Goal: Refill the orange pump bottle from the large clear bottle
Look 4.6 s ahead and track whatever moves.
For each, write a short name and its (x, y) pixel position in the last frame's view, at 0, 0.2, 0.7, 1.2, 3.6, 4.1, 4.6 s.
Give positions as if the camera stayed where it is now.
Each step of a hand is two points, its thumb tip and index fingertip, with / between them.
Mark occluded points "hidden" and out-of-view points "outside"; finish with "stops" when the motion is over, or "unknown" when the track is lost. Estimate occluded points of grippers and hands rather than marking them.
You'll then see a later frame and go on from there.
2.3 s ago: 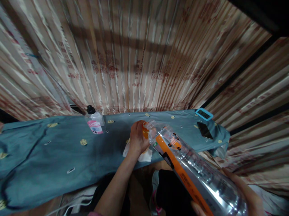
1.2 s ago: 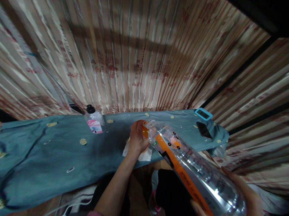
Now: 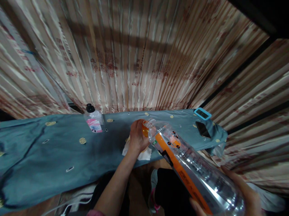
right hand: (206, 192)/(223, 170) (203, 192)/(208, 172) (207, 189)/(217, 167) (203, 187)/(211, 167) unknown

